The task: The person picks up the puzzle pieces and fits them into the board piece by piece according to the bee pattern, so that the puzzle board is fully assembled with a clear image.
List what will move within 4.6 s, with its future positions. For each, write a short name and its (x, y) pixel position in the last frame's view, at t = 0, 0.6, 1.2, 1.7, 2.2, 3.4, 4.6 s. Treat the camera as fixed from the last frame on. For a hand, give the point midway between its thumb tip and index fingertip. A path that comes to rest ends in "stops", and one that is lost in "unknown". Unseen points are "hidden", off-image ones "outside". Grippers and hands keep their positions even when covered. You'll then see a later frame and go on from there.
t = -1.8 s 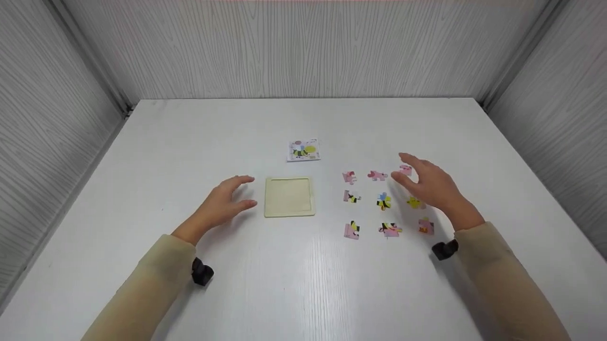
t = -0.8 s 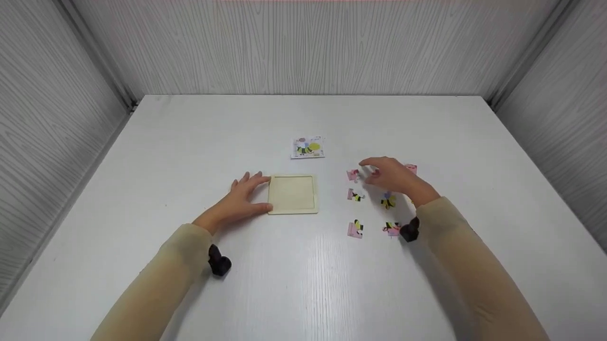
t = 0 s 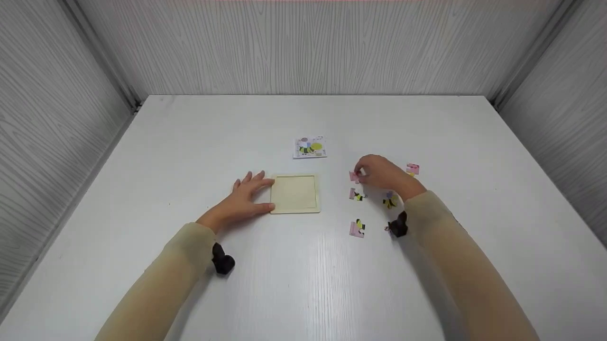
pink corner puzzle piece: (356, 176) (344, 173) (316, 175) (294, 180) (282, 184) stops
right hand: (351, 172) (341, 168) (313, 171) (292, 175) (282, 178) (279, 178) (302, 170)

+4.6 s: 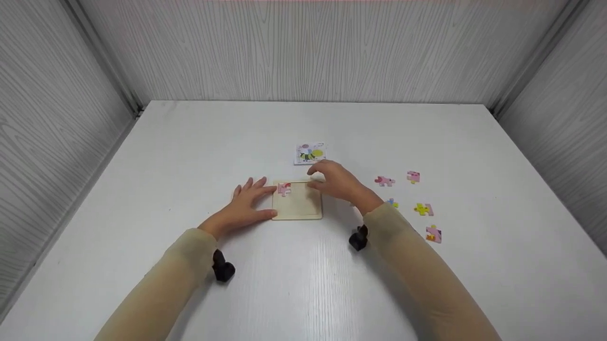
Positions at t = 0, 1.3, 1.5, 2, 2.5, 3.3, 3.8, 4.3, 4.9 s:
pink edge puzzle piece with red spot: (384, 181) (384, 181) (384, 181) (384, 181) (383, 180) (382, 179) (370, 177) (355, 177) (338, 182)
right hand: (303, 176) (361, 163) (369, 163) (382, 170) (383, 176) (383, 176) (371, 175) (355, 175) (338, 179)

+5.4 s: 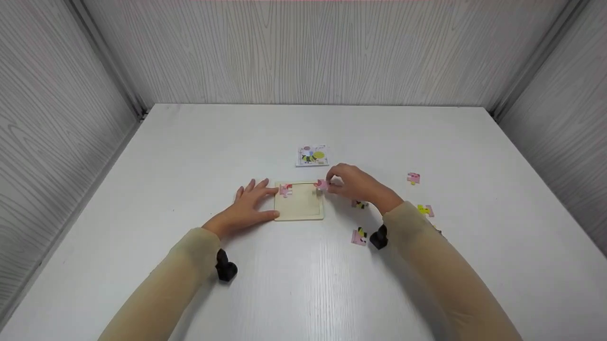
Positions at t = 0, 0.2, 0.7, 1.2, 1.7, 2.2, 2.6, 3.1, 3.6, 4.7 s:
pink edge puzzle piece with red spot: (322, 186) (315, 186) (303, 187) (296, 189) stops
right hand: (323, 182) (316, 182) (304, 184) (299, 187) (298, 186) (294, 186) (293, 187) (293, 187) (301, 181) (337, 172)

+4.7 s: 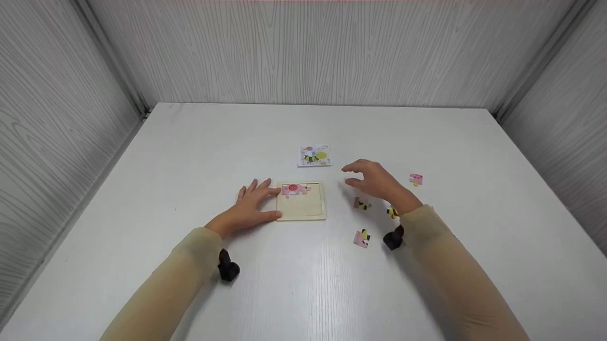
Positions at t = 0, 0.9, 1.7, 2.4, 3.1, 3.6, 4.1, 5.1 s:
pink corner puzzle piece with yellow tab: (415, 179) (415, 179) (415, 179) (416, 180) (418, 181) (413, 181) (393, 180) (350, 180)
right hand: (339, 173) (388, 170) (416, 175) (415, 177) (416, 179) (412, 177) (391, 177) (348, 177)

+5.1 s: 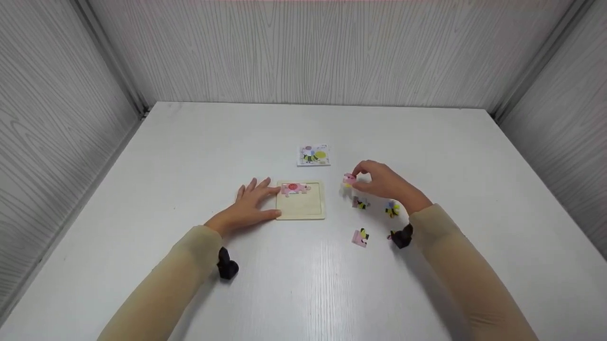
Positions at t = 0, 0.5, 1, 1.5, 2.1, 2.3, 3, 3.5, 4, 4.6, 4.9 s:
pink corner puzzle piece with yellow tab: (349, 179) (328, 186) (317, 190) (313, 189) stops
right hand: (347, 177) (327, 181) (316, 185) (313, 187) (311, 186) (310, 185) stops

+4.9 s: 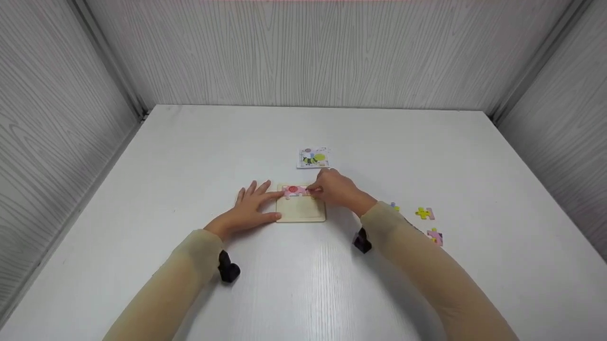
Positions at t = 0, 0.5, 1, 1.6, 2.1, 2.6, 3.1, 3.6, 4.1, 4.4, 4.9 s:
pink edge puzzle piece with bee stripes: (360, 206) (360, 206) (360, 206) (360, 206) (360, 206) (360, 205) (358, 206) (354, 204) (333, 200) (318, 202) (302, 202)
right hand: (306, 189) (306, 189) (317, 187) (345, 192) (359, 198) (360, 205) (358, 206) (353, 202) (331, 198) (317, 199) (301, 199)

